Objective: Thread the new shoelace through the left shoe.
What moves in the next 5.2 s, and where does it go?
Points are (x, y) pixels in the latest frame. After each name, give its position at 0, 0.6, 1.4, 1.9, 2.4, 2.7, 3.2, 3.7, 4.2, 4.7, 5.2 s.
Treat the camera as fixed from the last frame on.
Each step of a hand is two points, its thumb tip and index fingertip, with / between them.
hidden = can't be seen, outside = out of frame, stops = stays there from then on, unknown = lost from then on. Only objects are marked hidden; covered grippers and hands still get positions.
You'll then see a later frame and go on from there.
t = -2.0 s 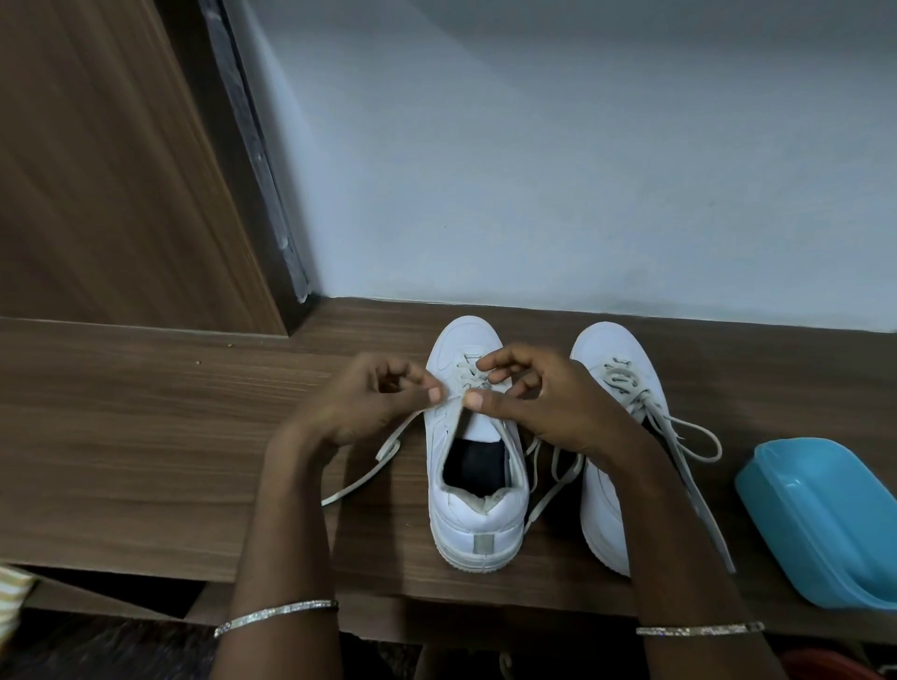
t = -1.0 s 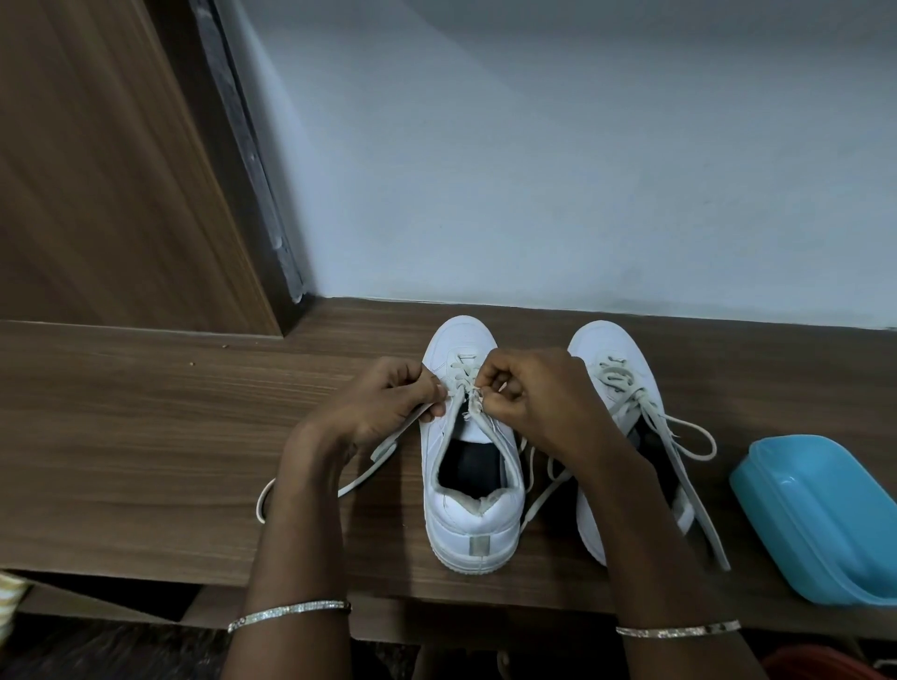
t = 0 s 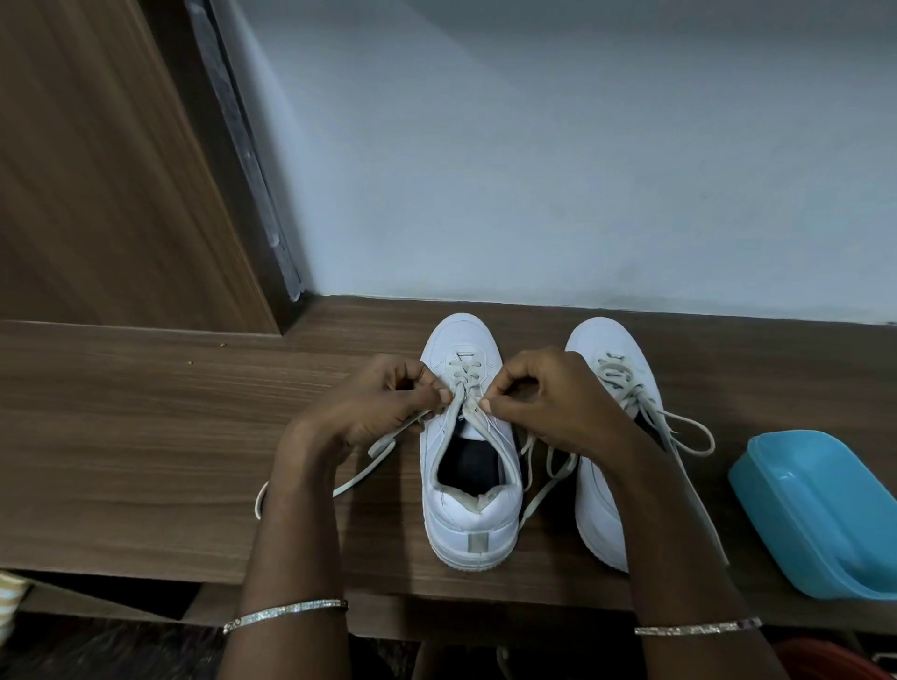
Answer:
off-white shoelace: (468, 394) (474, 392) (475, 388) (478, 371) (520, 328) (528, 330) (511, 313) (502, 311) (496, 348) (470, 369) (457, 388)
left hand: (449, 395)/(446, 407) (440, 402)/(444, 414) (473, 440)/(451, 408) (479, 405)/(454, 379) (491, 339)/(485, 353) (460, 346)/(457, 335) (471, 304)/(474, 307) (467, 327)/(471, 345) (442, 346)/(433, 357) (466, 402)/(444, 398) (441, 401)/(444, 397)
right hand: (485, 402)/(489, 403) (500, 403)/(512, 408) (501, 382)/(504, 389) (504, 352)/(503, 356) (595, 310)/(587, 305) (683, 291)/(676, 281) (575, 328)/(557, 322) (641, 289)/(608, 254) (614, 289)/(587, 306) (484, 354)/(479, 348) (469, 390)/(460, 387)

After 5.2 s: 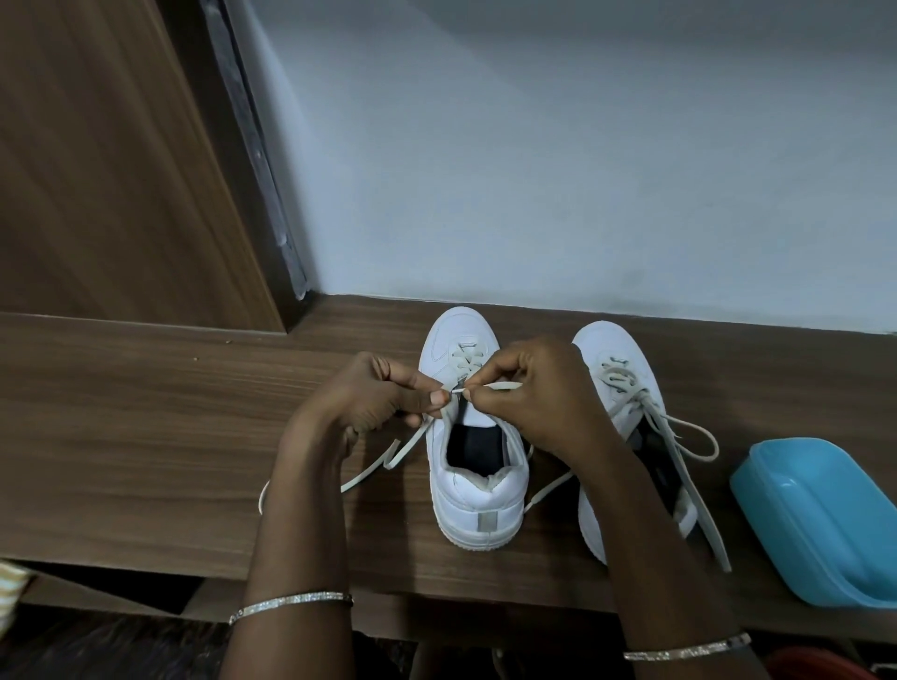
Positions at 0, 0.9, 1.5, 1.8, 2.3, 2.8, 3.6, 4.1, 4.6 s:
off-white shoelace: (461, 390) (461, 390) (435, 392) (454, 390) (434, 387) (441, 393) (438, 398) (455, 389) (451, 395)
left hand: (445, 402)/(448, 398) (440, 392)/(447, 395) (344, 326)/(357, 331) (450, 403)/(442, 406) (371, 309)/(360, 328) (427, 389)/(422, 394) (415, 342)/(405, 359) (442, 393)/(442, 398) (445, 390)/(447, 405)
right hand: (473, 391)/(465, 389) (455, 393)/(459, 386) (454, 407)/(471, 378) (458, 407)/(472, 376) (455, 408)/(478, 376) (458, 416)/(480, 377) (459, 416)/(482, 378) (468, 400)/(480, 378) (486, 391)/(483, 388)

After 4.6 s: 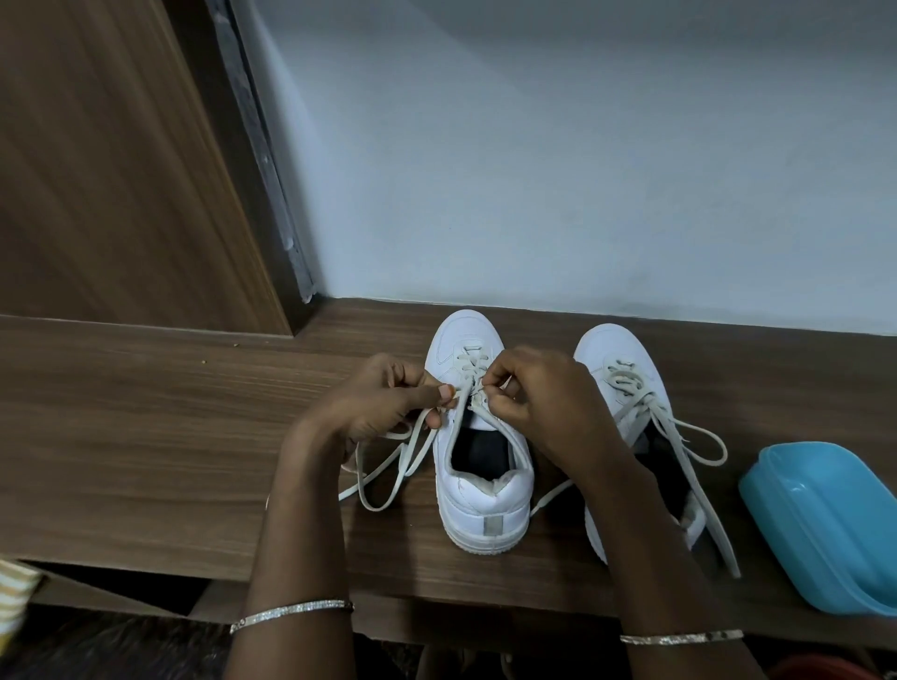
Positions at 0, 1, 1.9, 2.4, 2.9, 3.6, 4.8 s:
off-white shoelace: (457, 398) (455, 397) (438, 361) (470, 385) (468, 360) (472, 384) (488, 390)
left hand: (451, 393)/(453, 408) (441, 401)/(440, 398) (425, 303)/(460, 284) (389, 351)/(400, 359) (442, 294)/(460, 293) (487, 361)/(490, 359) (490, 393)/(486, 393)
right hand: (492, 394)/(489, 391) (508, 378)/(493, 371) (424, 367)/(431, 382) (576, 291)/(571, 315) (510, 317)/(494, 351) (498, 355)/(498, 353) (497, 404)/(501, 396)

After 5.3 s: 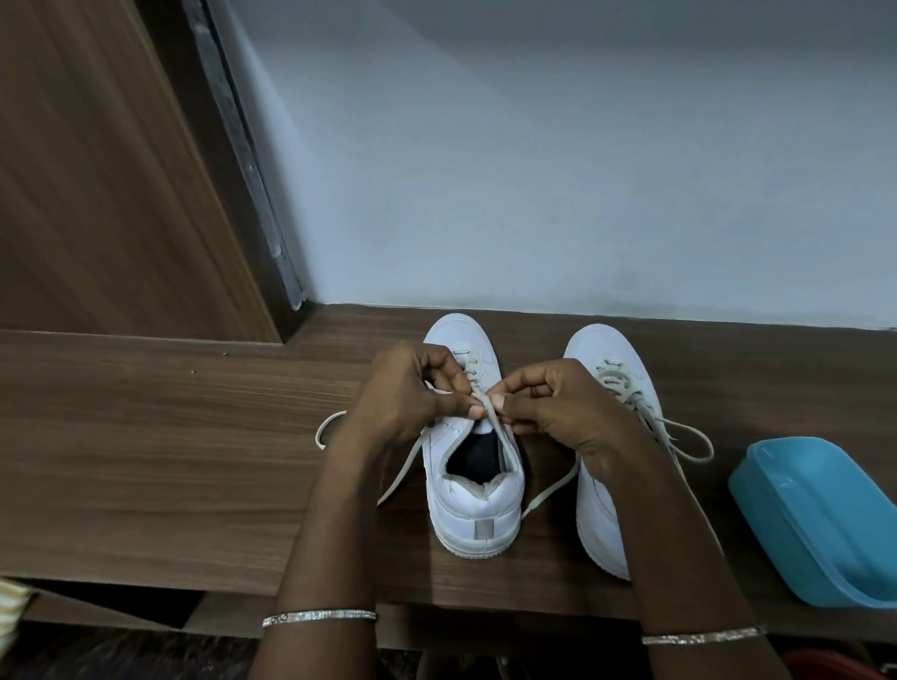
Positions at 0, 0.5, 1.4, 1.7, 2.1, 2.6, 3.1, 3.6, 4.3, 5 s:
left hand: (489, 416)/(468, 397) (480, 448)/(478, 372) (481, 436)/(477, 370) (477, 436)/(476, 370) (477, 434)/(476, 370) (479, 433)/(477, 370) (447, 403)/(444, 392) (447, 399)/(439, 408) (442, 387)/(438, 413) (446, 317)/(442, 365)
right hand: (492, 405)/(491, 401) (557, 340)/(554, 341) (541, 326)/(539, 343) (528, 354)/(527, 367) (507, 370)/(506, 388) (547, 358)/(582, 378) (480, 400)/(489, 401) (504, 397)/(513, 410) (492, 383)/(502, 409) (516, 340)/(502, 325)

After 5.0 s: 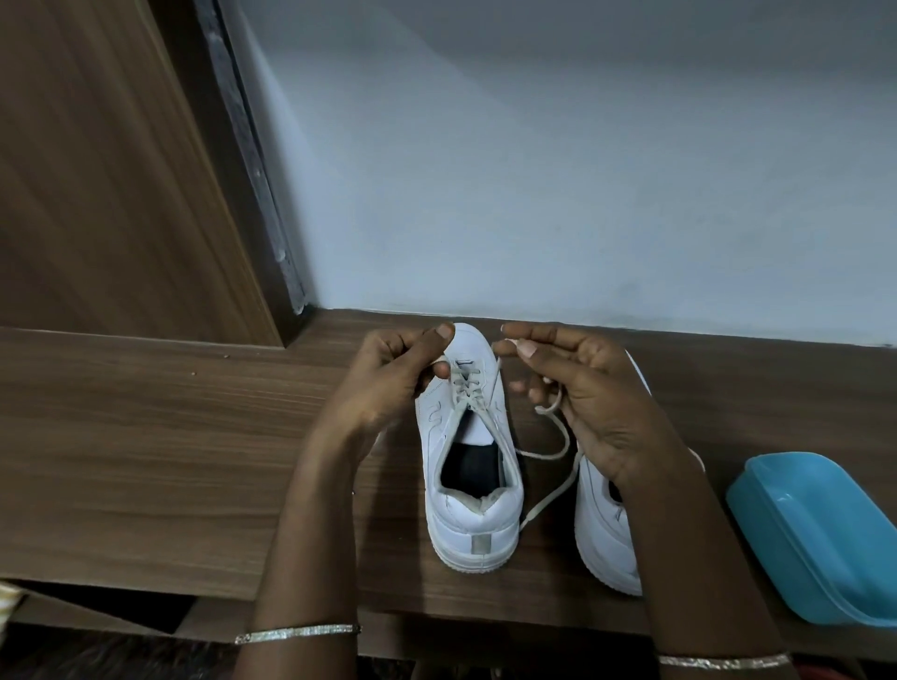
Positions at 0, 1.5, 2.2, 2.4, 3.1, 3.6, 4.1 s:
off-white shoelace: (469, 386) (449, 398) (458, 387) (466, 386) (469, 388) (468, 388) (478, 379)
left hand: (450, 326)/(445, 373) (418, 337)/(426, 357) (463, 359)/(466, 393) (453, 376)/(469, 391) (478, 372)/(473, 382) (459, 368)/(454, 378) (456, 366)/(451, 394)
right hand: (519, 350)/(505, 335) (465, 400)/(469, 392) (471, 368)/(472, 353) (487, 360)/(476, 342) (485, 357)/(478, 361) (497, 361)/(494, 353) (566, 320)/(603, 280)

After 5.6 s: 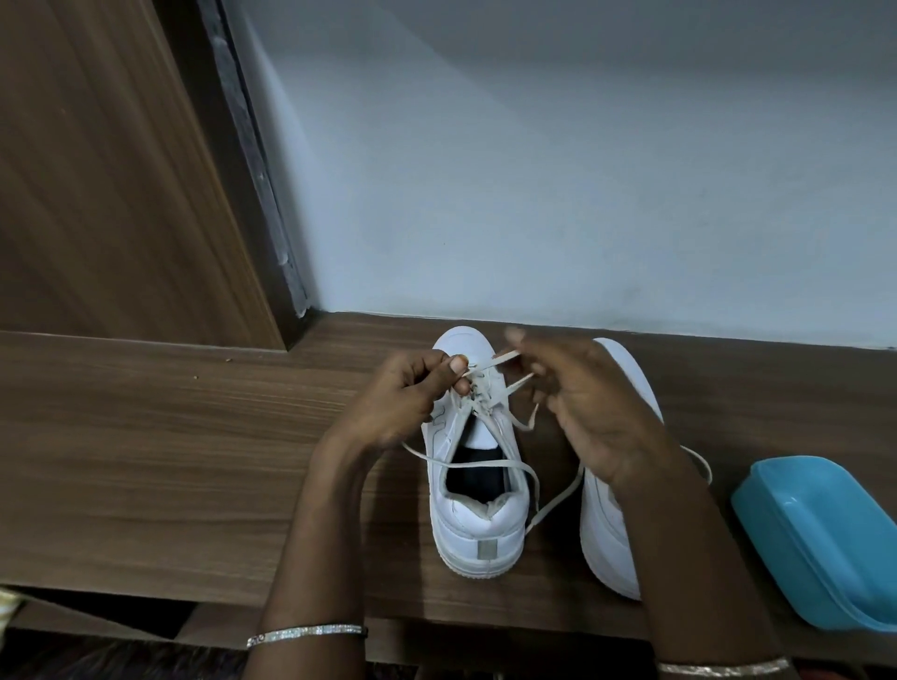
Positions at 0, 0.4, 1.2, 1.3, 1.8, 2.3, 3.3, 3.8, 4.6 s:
off-white shoelace: (481, 384) (484, 376) (471, 386) (467, 388) (470, 402) (474, 404) (475, 409) (478, 403) (487, 394)
left hand: (462, 356)/(468, 395) (453, 361)/(456, 397) (461, 371)/(463, 386) (448, 383)/(449, 396) (379, 401)/(373, 420) (455, 427)/(457, 404) (443, 400)/(443, 413) (452, 358)/(453, 395) (475, 376)/(492, 370)
right hand: (505, 333)/(509, 360) (634, 332)/(656, 341) (474, 395)/(472, 379) (481, 392)/(479, 378) (515, 412)/(518, 403) (487, 417)/(497, 411) (516, 423)/(521, 430) (516, 372)/(521, 410) (496, 360)/(478, 351)

